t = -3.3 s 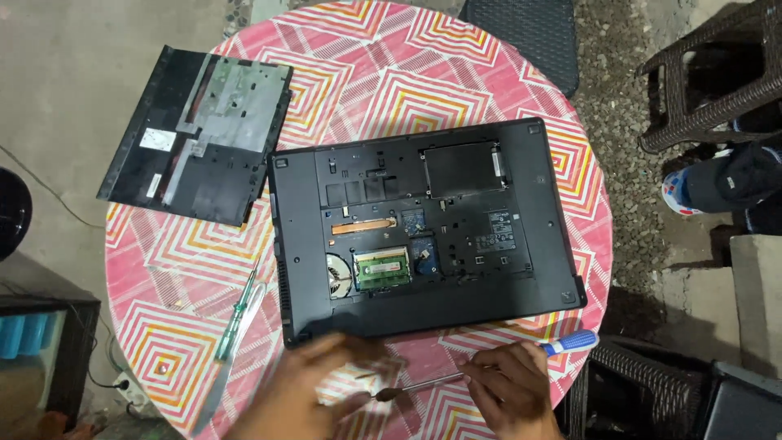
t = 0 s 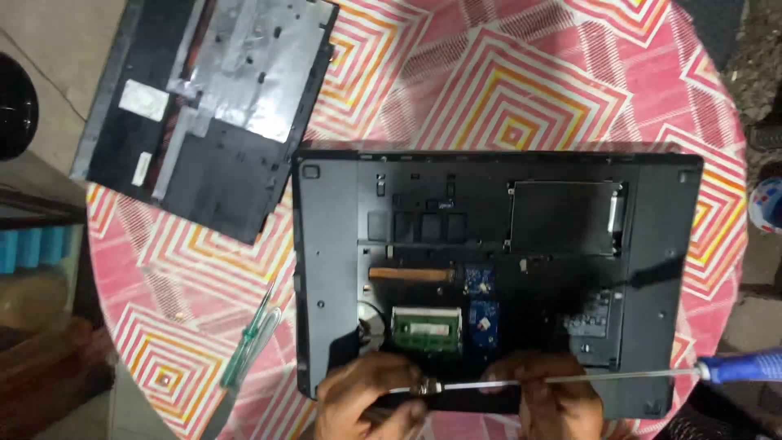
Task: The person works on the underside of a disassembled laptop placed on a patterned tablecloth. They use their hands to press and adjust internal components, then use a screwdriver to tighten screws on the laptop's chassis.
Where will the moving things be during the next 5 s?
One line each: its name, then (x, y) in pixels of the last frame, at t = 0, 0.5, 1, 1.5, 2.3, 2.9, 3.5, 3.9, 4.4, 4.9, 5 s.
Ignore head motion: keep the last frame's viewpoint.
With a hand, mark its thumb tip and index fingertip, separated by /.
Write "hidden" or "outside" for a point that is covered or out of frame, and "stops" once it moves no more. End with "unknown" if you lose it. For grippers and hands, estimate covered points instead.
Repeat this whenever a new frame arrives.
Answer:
long screwdriver with blue and white handle: (605, 376) (644, 412) (634, 412) (641, 430) (643, 412) (662, 420) (663, 427) (666, 431) outside outside outside
left hand: (423, 404)/(418, 388) outside/(423, 425) outside/(418, 437) outside (394, 420)/(390, 419) outside outside/(407, 429) outside/(405, 432) (405, 437)/(410, 439) outside outside
right hand: (541, 383)/(524, 379) (534, 408)/(511, 389) (528, 409)/(508, 393) (531, 426)/(507, 404) (563, 404)/(543, 390) (588, 411)/(565, 396) (586, 412)/(564, 398) (582, 417)/(561, 400) (598, 434)/(571, 425) (586, 431)/(560, 417) (584, 430)/(560, 417)

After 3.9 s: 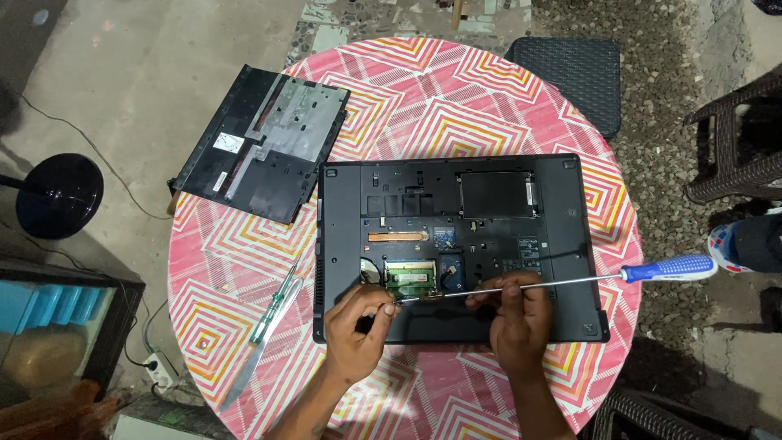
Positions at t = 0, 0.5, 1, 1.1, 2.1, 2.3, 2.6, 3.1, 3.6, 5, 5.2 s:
long screwdriver with blue and white handle: (562, 284) (573, 288) (572, 285) (571, 284) (566, 280) (572, 276) (574, 276) (570, 262) (502, 189) (422, 232) (433, 229)
left hand: (387, 305)/(392, 302) (393, 309)/(396, 308) (392, 307)/(401, 312) (391, 307)/(400, 313) (393, 313)/(402, 317) (395, 320)/(406, 323) (396, 322)/(406, 325) (391, 311)/(391, 296) (403, 294)/(405, 300) (385, 297)/(387, 301) (382, 296)/(385, 302)
right hand: (510, 285)/(500, 287) (520, 291)/(506, 295) (512, 290)/(499, 293) (511, 290)/(498, 293) (501, 292)/(486, 295) (504, 291)/(490, 296) (501, 293)/(487, 296) (527, 271)/(518, 276) (467, 199)/(469, 209) (382, 228)/(388, 242) (389, 227)/(393, 243)

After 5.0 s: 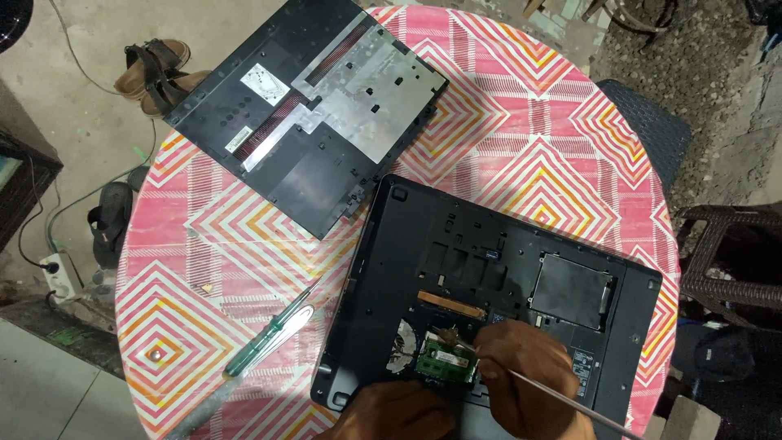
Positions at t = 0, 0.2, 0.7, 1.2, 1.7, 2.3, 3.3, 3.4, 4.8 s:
long screwdriver with blue and white handle: (550, 392) (563, 391) (589, 394) (557, 395) (575, 396) (609, 411) (602, 348) (612, 349) (601, 365)
left hand: (456, 436)/(448, 428) (451, 430)/(444, 428) (455, 435)/(449, 426) (458, 434)/(449, 426) (458, 435)/(447, 427) outside outside/(574, 409) outside/(569, 436) outside
right hand: (490, 353)/(480, 362) (495, 351)/(483, 360) (505, 352)/(491, 350) (504, 360)/(490, 363) (491, 351)/(479, 355) (468, 363)/(481, 368) (496, 342)/(519, 362) (485, 339)/(505, 347) (486, 357)/(481, 360)

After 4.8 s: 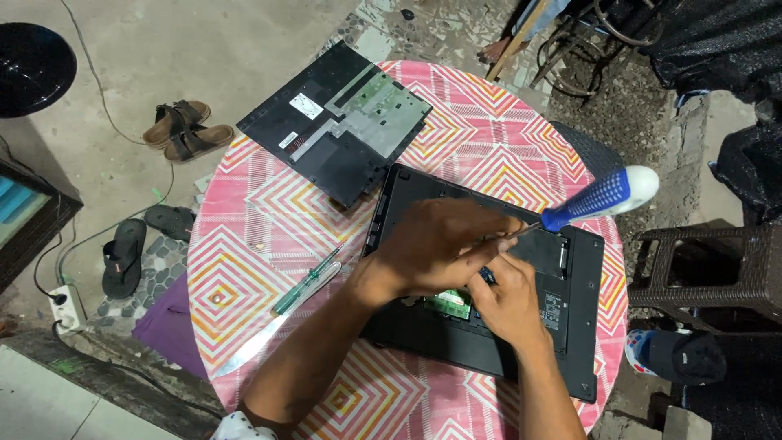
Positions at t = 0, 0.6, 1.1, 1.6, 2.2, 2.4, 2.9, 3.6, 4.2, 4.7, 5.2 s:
long screwdriver with blue and white handle: (540, 225) (684, 242) (707, 246) (670, 217) (653, 215) (651, 215) (617, 220) (616, 197) (623, 186) (670, 211) (661, 189)
left hand: (506, 242)/(519, 232) (463, 274)/(478, 256) (459, 264)/(456, 253) (450, 259)/(447, 255) (455, 256)/(448, 260) (455, 256)/(448, 260) (468, 256)/(463, 252) (592, 224)/(608, 206) (600, 213)/(608, 215) (528, 187)/(519, 187) (513, 205)/(500, 195)
right hand: (475, 270)/(472, 275) (545, 263)/(533, 267) (593, 252)/(582, 253) (570, 232)/(557, 239) (561, 231)/(550, 239) (558, 230)/(547, 238) (533, 235)/(534, 250) (537, 240)/(534, 251) (597, 232)/(616, 222) outside (730, 157)/(750, 145)

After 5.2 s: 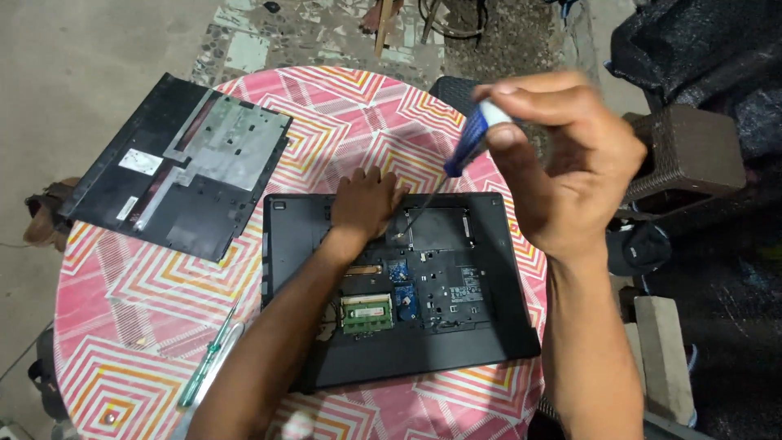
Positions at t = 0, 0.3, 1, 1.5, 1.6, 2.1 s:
long screwdriver with blue and white handle: (447, 177) (453, 173) (468, 179) stops
right hand: (495, 123)/(508, 104) (502, 116)/(512, 101) (504, 124)/(524, 106) (535, 122)/(532, 102) (519, 123)/(530, 107) (497, 126)/(524, 105)

